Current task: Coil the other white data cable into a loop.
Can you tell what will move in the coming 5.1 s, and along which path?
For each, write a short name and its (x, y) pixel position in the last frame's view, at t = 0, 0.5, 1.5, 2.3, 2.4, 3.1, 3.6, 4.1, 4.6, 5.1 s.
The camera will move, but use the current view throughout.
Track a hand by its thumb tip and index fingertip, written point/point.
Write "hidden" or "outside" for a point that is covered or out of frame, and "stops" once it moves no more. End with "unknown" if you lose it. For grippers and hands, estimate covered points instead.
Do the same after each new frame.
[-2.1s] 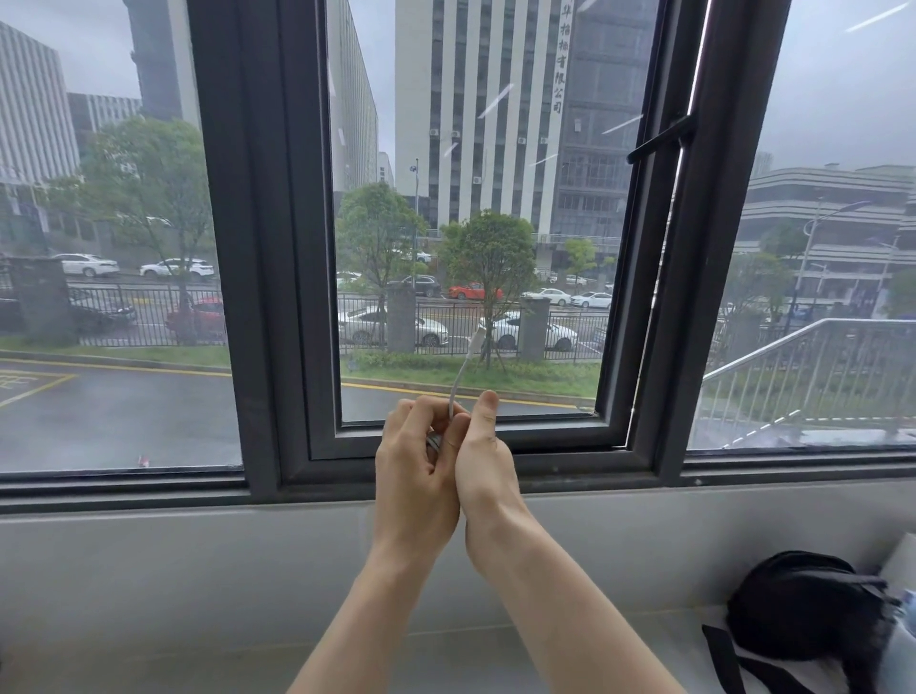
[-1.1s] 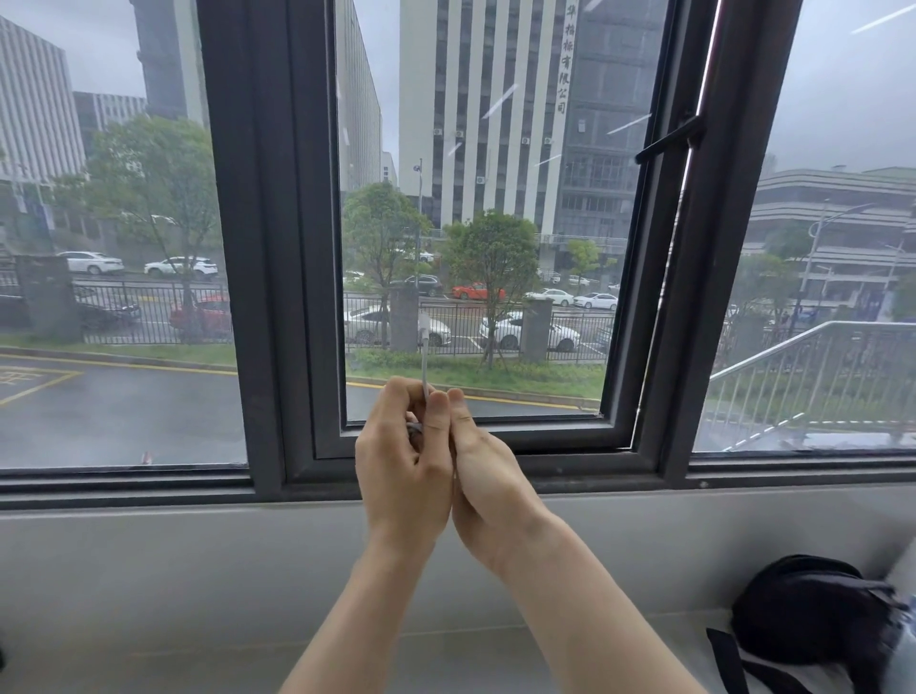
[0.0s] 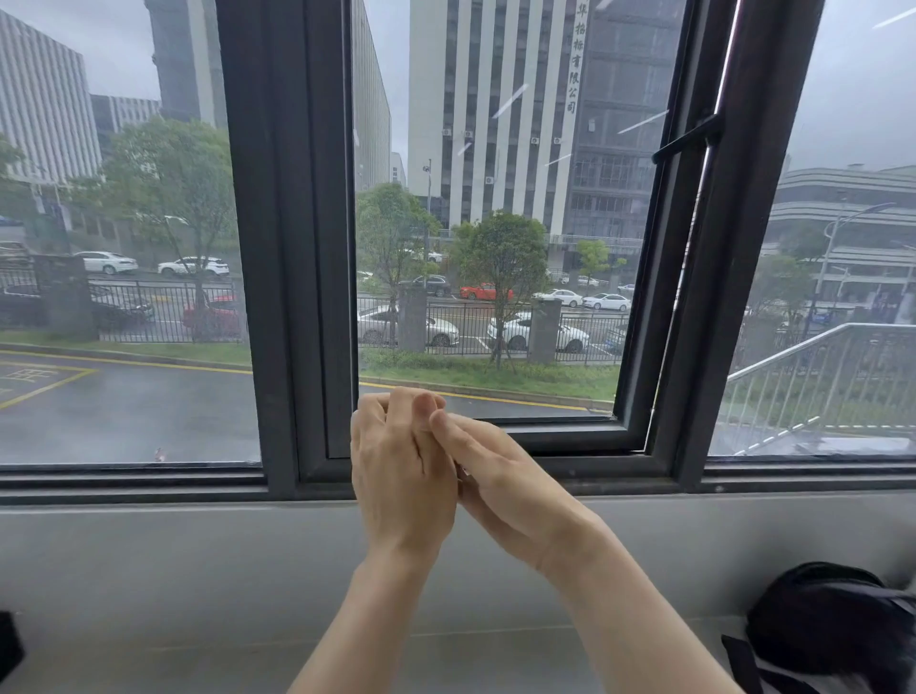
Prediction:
white data cable: (458, 465) (432, 459) (435, 475) (436, 475) (433, 477) (446, 513) (456, 521) (469, 525) (475, 529) (464, 562)
left hand: (415, 392)/(440, 407) (398, 406)/(446, 406) (424, 483)/(396, 469) (449, 497)/(443, 453) (434, 495)/(439, 454) (425, 496)/(417, 505) (429, 524)/(426, 529) (442, 520)/(443, 529) (410, 544)/(416, 543) (445, 576)/(434, 568)
right hand: (434, 407)/(397, 449) (432, 440)/(405, 454) (447, 460)/(431, 480) (451, 459)/(445, 482) (447, 462)/(442, 484) (464, 490)/(447, 497) (469, 499)/(464, 503) (474, 503)/(461, 508) (483, 515)/(463, 521) (468, 551)/(460, 560)

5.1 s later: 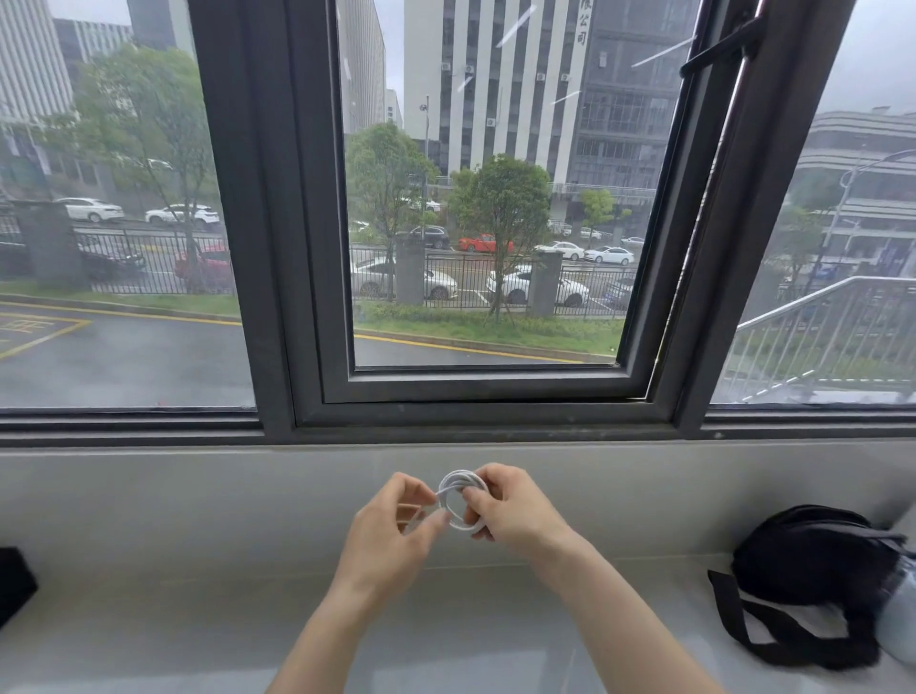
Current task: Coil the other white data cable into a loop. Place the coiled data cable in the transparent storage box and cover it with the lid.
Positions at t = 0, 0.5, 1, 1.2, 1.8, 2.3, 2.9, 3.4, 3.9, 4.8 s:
white data cable: (462, 501) (468, 592) outside outside outside outside stops
left hand: (443, 514)/(432, 507) (446, 601)/(438, 593) outside outside outside outside outside outside outside outside
right hand: (466, 491)/(459, 499) (459, 582)/(463, 575) outside outside outside outside outside outside outside outside

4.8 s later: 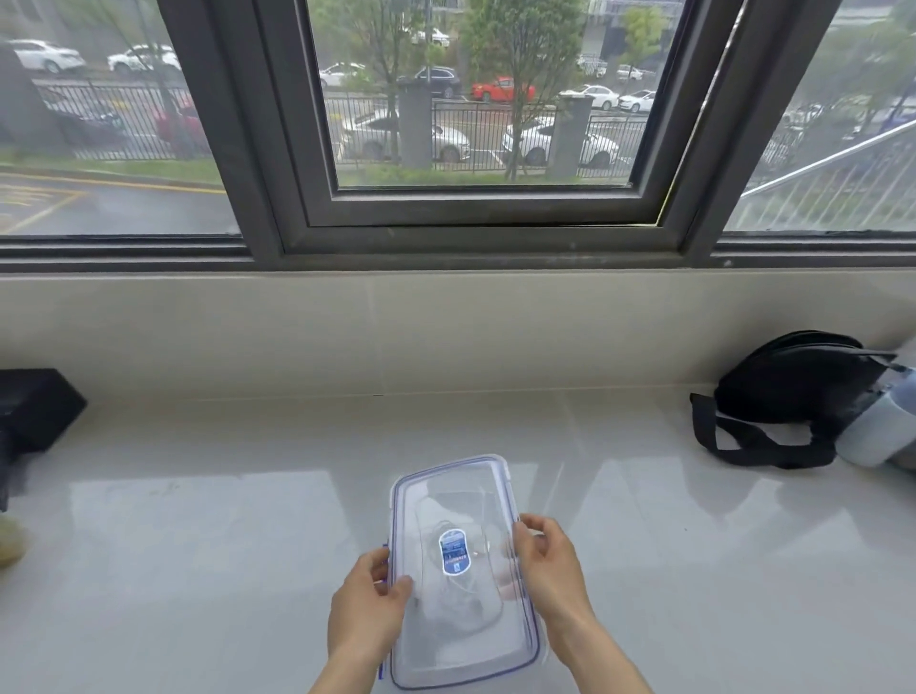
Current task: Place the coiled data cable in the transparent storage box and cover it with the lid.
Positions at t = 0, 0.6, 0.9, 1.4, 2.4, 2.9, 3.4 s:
transparent lid with blue rim: (459, 569) (452, 595) (453, 594) (452, 593) (451, 567) stops
left hand: (407, 584)/(392, 557) (397, 599)/(386, 573) (401, 603)/(386, 578) (404, 606)/(369, 592) (398, 563)/(386, 544) (489, 557)/(474, 498) (494, 568)/(476, 519)
right hand: (518, 530)/(514, 526) (498, 578)/(507, 554) (494, 583)/(511, 559) (491, 581)/(525, 572) (493, 554)/(508, 537) stops

